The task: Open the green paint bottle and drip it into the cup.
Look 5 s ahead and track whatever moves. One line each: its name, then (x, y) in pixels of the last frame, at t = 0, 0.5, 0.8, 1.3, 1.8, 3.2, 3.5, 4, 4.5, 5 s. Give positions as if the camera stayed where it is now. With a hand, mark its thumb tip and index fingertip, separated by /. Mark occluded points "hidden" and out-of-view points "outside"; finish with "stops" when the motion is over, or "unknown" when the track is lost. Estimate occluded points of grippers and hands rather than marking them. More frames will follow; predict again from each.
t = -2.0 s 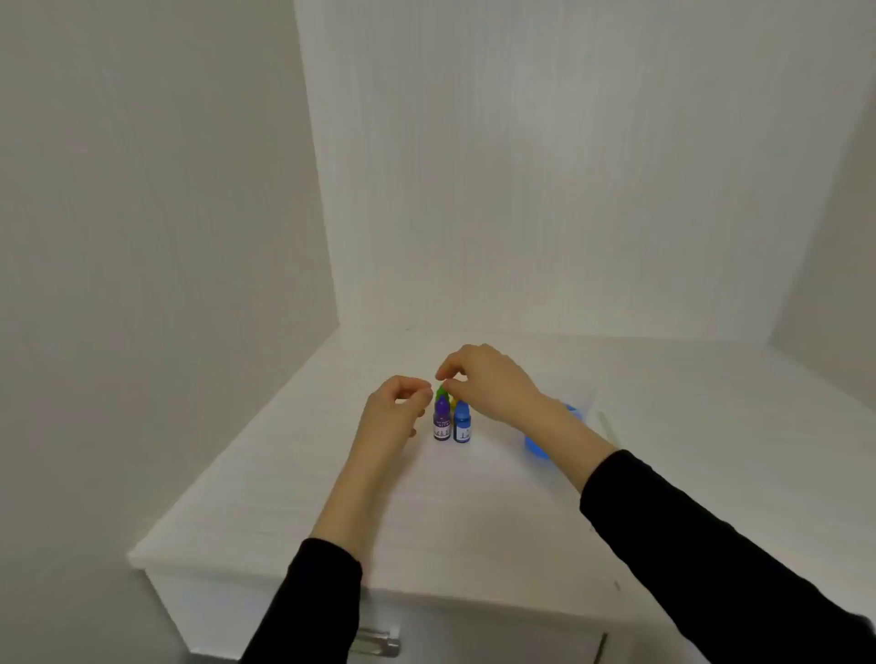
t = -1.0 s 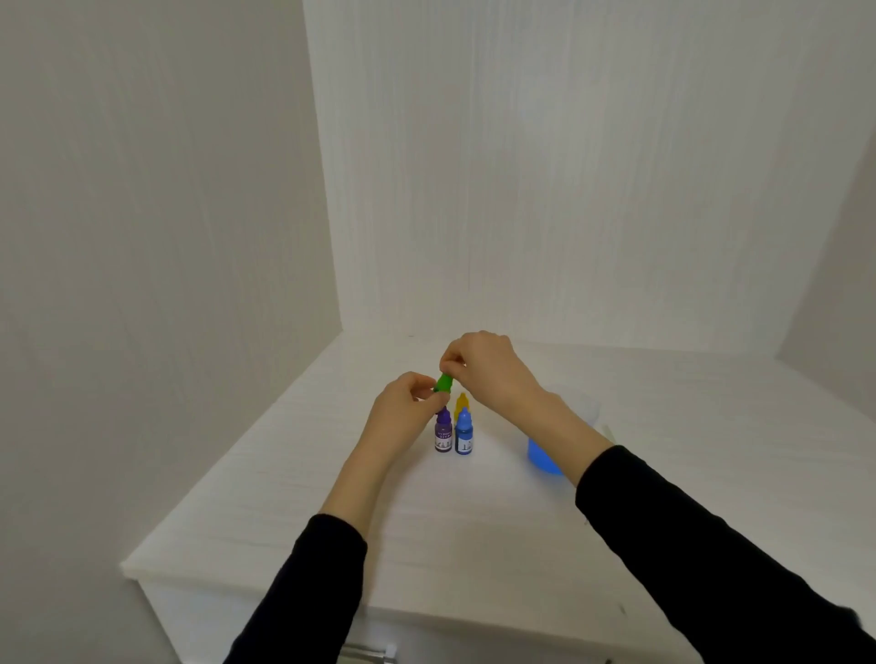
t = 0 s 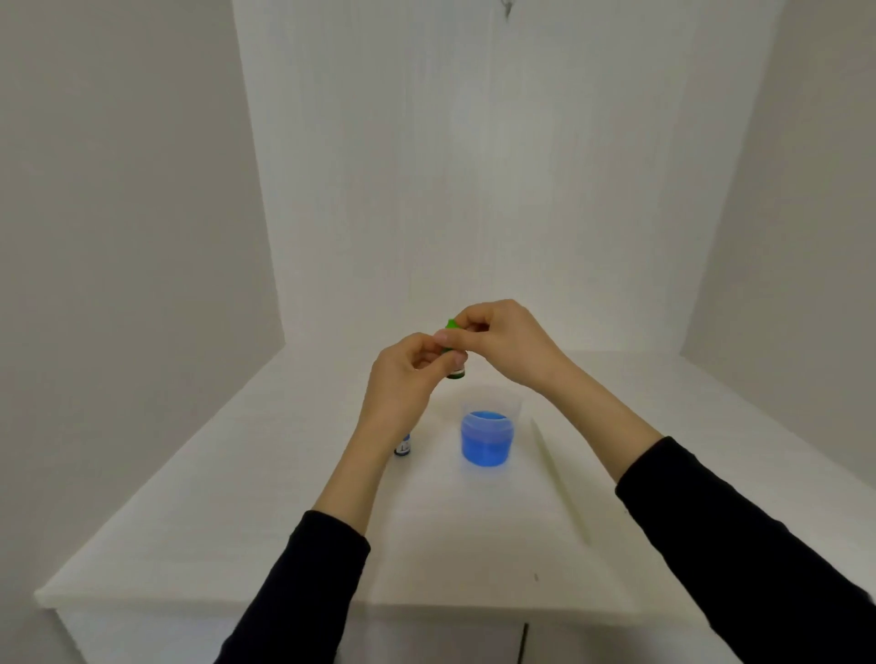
green paint bottle: (456, 364) (478, 362) (470, 362) (460, 362) (449, 362) (457, 326) (468, 331) (455, 345) stops
green bottle cap: (452, 326) (478, 332) (480, 345) (477, 346) (476, 347) (528, 369) stops
left hand: (460, 353)/(457, 350) (480, 350)/(488, 343) (473, 352)/(479, 344) (461, 358)/(459, 353) (446, 343)/(459, 357) (465, 322)/(462, 334) (476, 327)/(468, 338) (462, 337)/(464, 350) stops
right hand: (437, 332)/(449, 347) (478, 325)/(462, 317) (472, 328)/(474, 341) (467, 323)/(479, 352) (470, 349)/(465, 339) (524, 373)/(515, 364) stops

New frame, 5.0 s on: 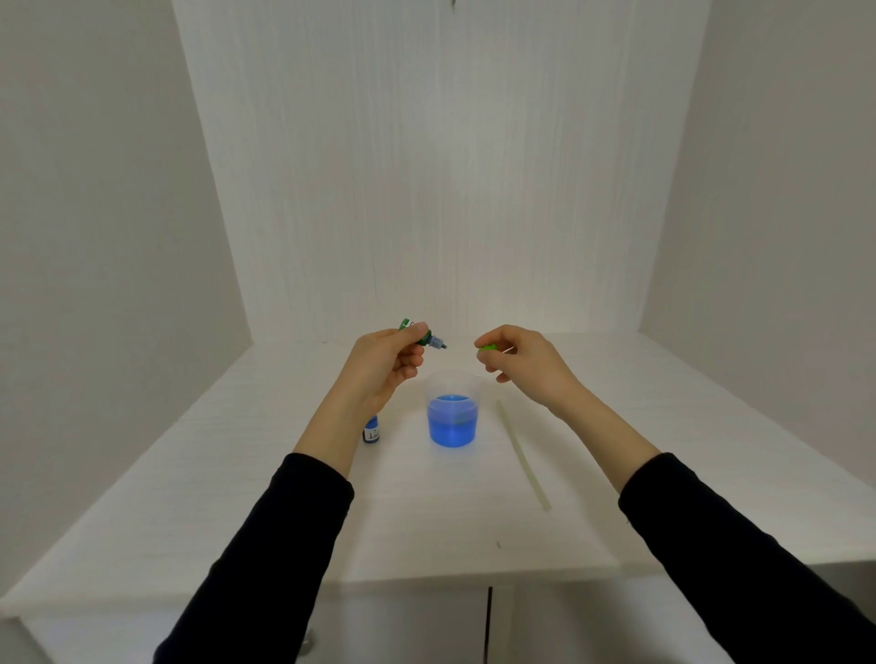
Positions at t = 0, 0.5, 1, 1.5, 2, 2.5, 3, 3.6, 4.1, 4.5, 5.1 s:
green paint bottle: (418, 333) (419, 337) (416, 340) (416, 335) (412, 336) (410, 336) (414, 341) (425, 353) (429, 346) (432, 350) (429, 357)
green bottle cap: (489, 348) (489, 401) (490, 456) stops
small green plastic ring: hidden (461, 422) (461, 422) (461, 422) (462, 423) (448, 388) (454, 363) (451, 329) (436, 326) (433, 330) (427, 345)
left hand: (425, 326)/(429, 338) (426, 331)/(431, 342) (423, 333)/(428, 344) (423, 329)/(429, 340) (419, 329)/(425, 340) (415, 329)/(422, 339) (419, 335)/(425, 343) (427, 344)/(435, 348) (428, 342)/(428, 340) (437, 345)/(424, 333) (434, 325)/(437, 339)
right hand: (482, 351)/(475, 345) (487, 427)/(501, 425) (478, 402)/(491, 401) (454, 395)/(463, 376) (454, 406)/(460, 381) (443, 382)/(445, 378) (455, 355)/(451, 355) (460, 325)/(452, 324) (450, 327)/(436, 318) (473, 303)/(445, 311) (471, 316)/(453, 332)

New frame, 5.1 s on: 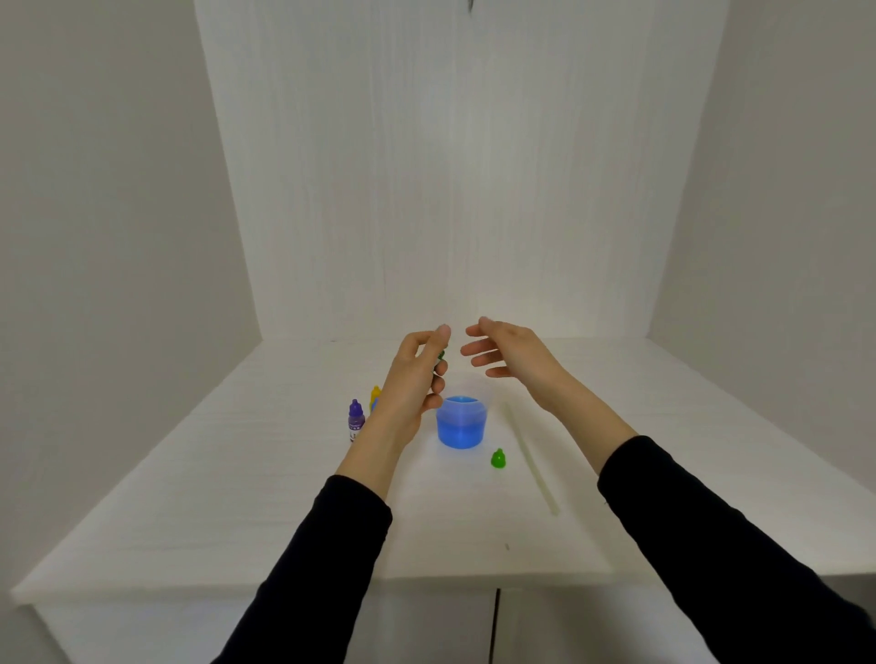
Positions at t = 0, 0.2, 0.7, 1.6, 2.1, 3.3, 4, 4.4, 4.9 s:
green paint bottle: (439, 359) (438, 361) (424, 371) (422, 340) (445, 321) (452, 326) (453, 331) stops
small green plastic ring: (438, 346) (436, 351) (431, 363) hidden hidden hidden hidden hidden hidden
left hand: (445, 327)/(447, 340) (443, 337)/(449, 352) (433, 359)/(434, 370) (438, 340)/(430, 341) (454, 315)/(444, 328) (458, 320)/(442, 332) (460, 325)/(445, 337) stops
right hand: (483, 318)/(463, 334) (484, 335)/(468, 347) (470, 347)/(459, 340) (441, 349)/(438, 339) (450, 340)/(448, 339) (455, 342)/(451, 342) (456, 346)/(451, 347) stops

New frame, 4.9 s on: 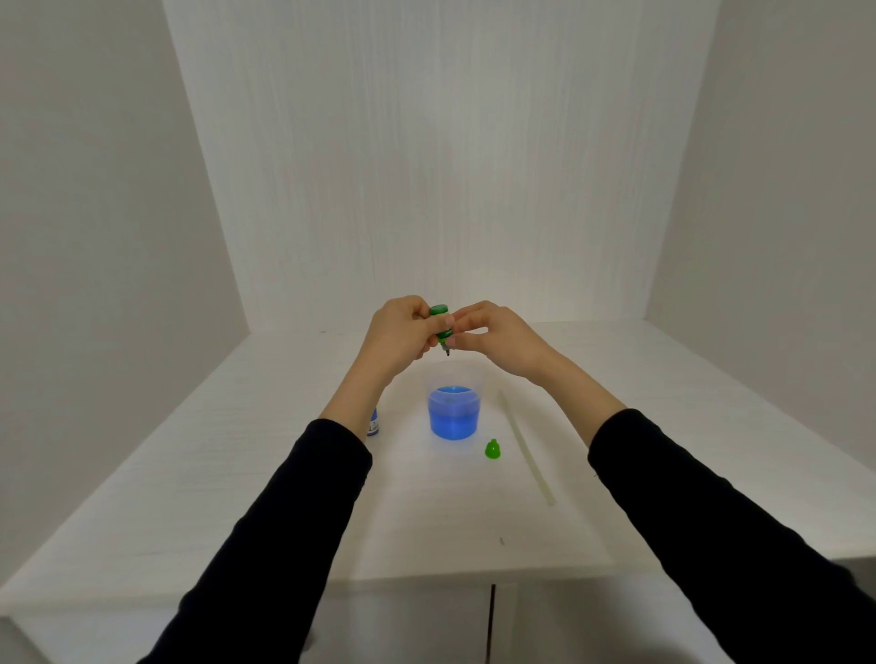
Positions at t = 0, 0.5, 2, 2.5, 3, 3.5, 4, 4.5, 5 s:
green paint bottle: (441, 322) (440, 319) (427, 334) (418, 335) (430, 335) (433, 344) (445, 371) (441, 370) (450, 370)
green bottle cap: (493, 449) (493, 449) (493, 449) (493, 449) (493, 449) (492, 446) (476, 329) (457, 343) (457, 347)
small green plastic ring: hidden hidden hidden (423, 328) (433, 320) (430, 328) (451, 354) hidden hidden
left hand: (448, 317)/(432, 327) (449, 313)/(433, 327) (424, 335)/(429, 338) (422, 343)/(420, 337) (421, 332)/(434, 339) (425, 350)/(439, 345) (434, 371)/(443, 375) (432, 364)/(446, 374) (443, 363)/(456, 365)
right hand: (444, 338)/(439, 340) (445, 336)/(438, 338) (439, 329)/(432, 330) (455, 309)/(434, 295) (484, 414)/(479, 412) (490, 450)/(480, 445) (477, 334)/(474, 313) (461, 340)/(448, 323) (435, 315)/(436, 337)

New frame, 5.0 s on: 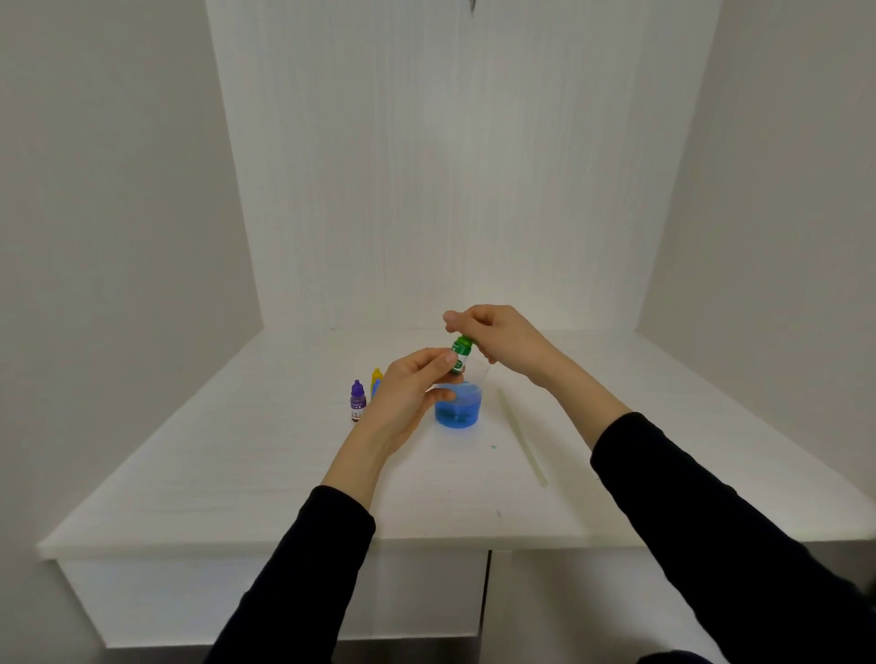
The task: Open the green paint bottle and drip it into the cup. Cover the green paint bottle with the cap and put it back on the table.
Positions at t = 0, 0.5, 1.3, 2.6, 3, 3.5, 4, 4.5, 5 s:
green paint bottle: (458, 360) (458, 357) (442, 350) (333, 355) (345, 394) (352, 387) stops
green bottle cap: (465, 340) (466, 334) (449, 324) (327, 335) (344, 376) (353, 374) stops
pale stirring rod: (523, 437) (523, 437) (523, 437) (523, 437) (523, 437) (524, 440) (528, 398) (532, 359) (530, 337)
left hand: (452, 354)/(463, 357) (451, 354)/(463, 358) (433, 346)/(454, 348) (337, 353)/(331, 342) (347, 398)/(346, 387) (318, 376)/(332, 352) (451, 425)/(485, 422) (472, 439)/(501, 438) (450, 391)/(447, 397)
right hand: (447, 310)/(446, 331) (477, 291)/(450, 337) (464, 302)/(432, 316) (476, 336)/(464, 333) (513, 394)/(518, 391) (511, 425)/(517, 412) (515, 384)/(511, 374) (530, 351)/(505, 345) (514, 334)/(503, 316)

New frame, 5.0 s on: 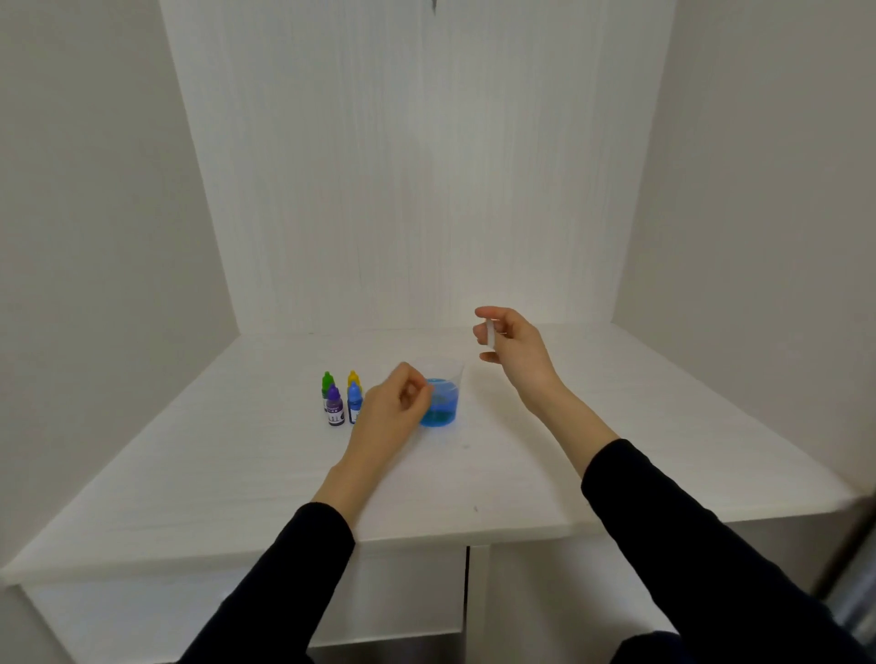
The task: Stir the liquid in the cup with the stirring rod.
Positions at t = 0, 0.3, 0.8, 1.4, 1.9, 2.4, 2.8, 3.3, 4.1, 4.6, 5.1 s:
pale stirring rod: (491, 333) (496, 303) (490, 312) (473, 317) (440, 338) (437, 345) (435, 347) (438, 350) (432, 345) (442, 347) (432, 347)
left hand: (425, 390)/(421, 396) (434, 386)/(405, 346) (456, 407)/(423, 367) (456, 414)/(432, 375) (443, 410)/(422, 372) (445, 409)/(421, 371) (446, 413)/(422, 371) (443, 417)/(422, 377) (442, 416)/(423, 377) (425, 416)/(420, 373) (426, 416)/(420, 378)
right hand: (486, 330)/(475, 313) (488, 303)/(471, 303) (482, 312)/(464, 315) (470, 303)/(460, 314) (434, 332)/(427, 347) (431, 326)/(420, 337) (431, 317)/(417, 327) (430, 334)/(436, 346) (429, 325)/(434, 334) (436, 326)/(441, 343) (432, 321)/(433, 334)

